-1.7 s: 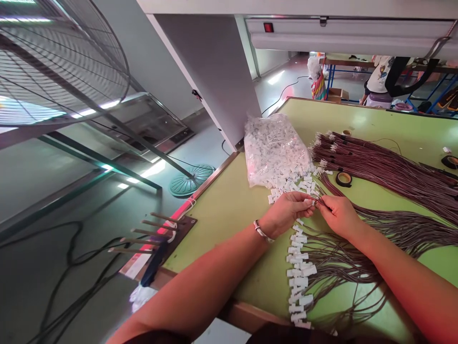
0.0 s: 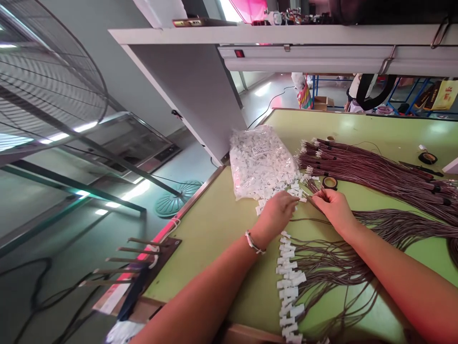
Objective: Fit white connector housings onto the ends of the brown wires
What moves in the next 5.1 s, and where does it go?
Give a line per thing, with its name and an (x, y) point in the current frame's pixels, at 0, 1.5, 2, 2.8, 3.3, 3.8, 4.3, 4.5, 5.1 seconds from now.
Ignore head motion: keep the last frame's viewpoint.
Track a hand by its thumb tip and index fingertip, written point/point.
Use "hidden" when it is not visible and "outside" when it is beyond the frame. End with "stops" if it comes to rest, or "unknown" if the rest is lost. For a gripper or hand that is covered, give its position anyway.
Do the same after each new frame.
bunch of loose brown wires: (386, 223) (379, 220) stops
white connector housing: (296, 200) (301, 206) (302, 207) (283, 215) (291, 241) (291, 227) stops
left hand: (296, 203)/(302, 203) (302, 207)/(303, 204) (304, 211)/(301, 210) (287, 223)/(291, 226) (287, 236)/(289, 242) (287, 223)/(292, 225) (280, 221)/(284, 227) (280, 222)/(282, 226) (270, 236)/(271, 242)
right hand: (313, 197)/(315, 203) (307, 206)/(314, 212) (307, 208)/(312, 213) (308, 201)/(306, 202) (310, 200)/(311, 206) (308, 205)/(309, 208) (309, 207)/(309, 211) stops

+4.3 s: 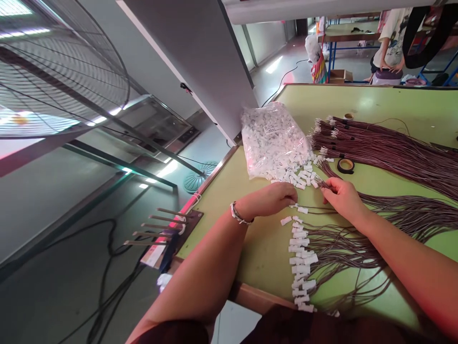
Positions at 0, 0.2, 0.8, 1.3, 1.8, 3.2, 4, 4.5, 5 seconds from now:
white connector housing: (286, 221) (286, 221) (288, 218) (302, 182) (306, 186) (312, 191) (315, 195) (303, 202) (303, 202)
left hand: (292, 201)/(296, 208) (292, 203)/(294, 207) (282, 215)/(283, 221) (306, 184)/(307, 180) (309, 188)/(310, 182) (315, 193)/(315, 189) (317, 195)/(316, 195) (314, 183)/(321, 186) (303, 186)/(309, 187)
right hand: (322, 190)/(321, 194) (320, 192)/(320, 196) (321, 191)/(322, 193) (323, 188)/(329, 195) (322, 189)/(327, 196) (320, 192)/(322, 197) (318, 193)/(322, 199) (327, 179)/(326, 180) (324, 188)/(323, 190)

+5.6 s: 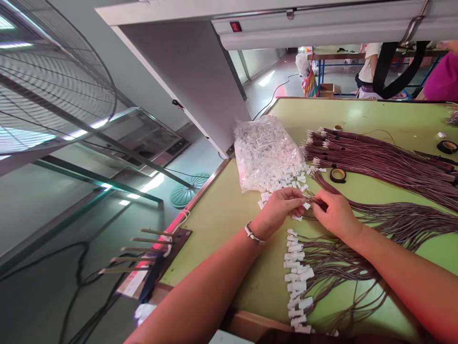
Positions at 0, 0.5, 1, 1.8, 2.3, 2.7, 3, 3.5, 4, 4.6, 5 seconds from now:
white connector housing: (306, 205) (301, 196) (303, 198) (306, 198) (308, 204) (307, 202) (306, 200) (309, 203) (309, 202) (307, 202) (289, 233)
left hand: (309, 201)/(305, 201) (301, 194)/(302, 193) (303, 196)/(302, 195) (307, 196)/(304, 198) (313, 203)/(307, 206) (309, 197)/(305, 202) (307, 196)/(302, 202) (311, 200)/(305, 205) (311, 200)/(306, 202) (304, 201)/(302, 204) (281, 231)/(286, 233)
right hand: (316, 203)/(316, 206) (316, 196)/(319, 203) (316, 196)/(319, 203) (314, 200)/(317, 207) (315, 203)/(316, 209) (315, 201)/(315, 207) (315, 201)/(316, 206) (315, 204)/(315, 209) (315, 201)/(319, 208) (312, 200)/(317, 209) (309, 206)/(306, 208)

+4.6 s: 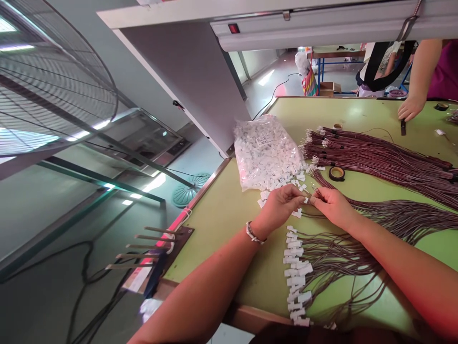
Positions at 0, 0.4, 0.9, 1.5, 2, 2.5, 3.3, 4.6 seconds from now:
white connector housing: (306, 200) (288, 230) hidden hidden hidden hidden hidden hidden
white connector housing: hidden hidden hidden (292, 193) (290, 186) (301, 198) (304, 194) (296, 227)
left hand: (303, 199)/(300, 202) (280, 228)/(284, 230) (293, 222)/(295, 228) (299, 193)/(293, 193) (290, 188)/(296, 186) (302, 197)/(300, 196) (299, 194)/(301, 182) (298, 231)/(301, 231)
right hand: (310, 198)/(315, 206) (307, 204)/(305, 206) (312, 202)/(314, 204) (315, 200)/(315, 202) (315, 196)/(317, 202) (315, 197)/(317, 204) (315, 196)/(317, 202) (314, 194)/(313, 198)

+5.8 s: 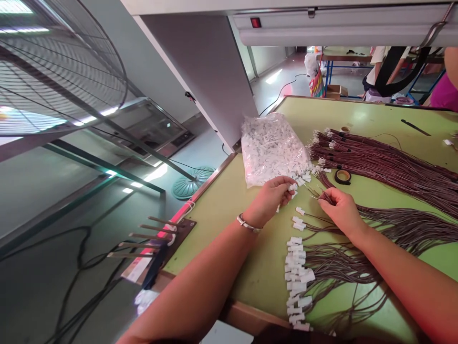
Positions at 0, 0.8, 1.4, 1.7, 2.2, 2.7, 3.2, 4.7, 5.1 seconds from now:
white connector housing: (293, 187) (309, 198) (311, 200) (311, 201) (311, 204) (300, 210) hidden hidden hidden
white connector housing: hidden hidden hidden hidden hidden (293, 194) (302, 199) (313, 204) (311, 214)
left hand: (293, 187)/(295, 185) (311, 201)/(311, 199) (316, 200)/(315, 202) (316, 200)/(315, 203) (316, 206)/(315, 207) (295, 193)/(294, 193) (305, 200)/(308, 199) (312, 204)/(314, 206) (317, 221)/(318, 222)
right hand: (320, 201)/(321, 203) (322, 202)/(323, 204) (320, 201)/(322, 207) (320, 202)/(322, 208) (318, 204)/(321, 210) (319, 200)/(318, 199) (318, 201)/(323, 208) (316, 205)/(322, 213) (320, 197)/(321, 205)

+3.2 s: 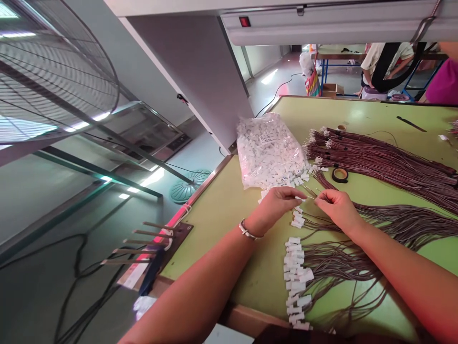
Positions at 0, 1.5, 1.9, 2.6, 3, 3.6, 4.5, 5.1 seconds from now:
white connector housing: (299, 199) (310, 203) (308, 214) (295, 217) (295, 217) (295, 217) hidden hidden
white connector housing: hidden hidden hidden (288, 193) (299, 201) (304, 199) (309, 207) (308, 205)
left hand: (301, 200)/(305, 198) (309, 204)/(311, 206) (314, 221)/(315, 221) (282, 201)/(291, 202) (303, 196)/(302, 198) (304, 198)/(305, 194) (310, 202)/(307, 206) (312, 200)/(307, 207)
right hand: (315, 200)/(320, 207) (313, 204)/(319, 212) (316, 196)/(318, 204) (317, 201)/(318, 203) (317, 199)/(317, 208) (317, 204)/(316, 211) (314, 207)/(314, 215) (313, 206)/(314, 215)

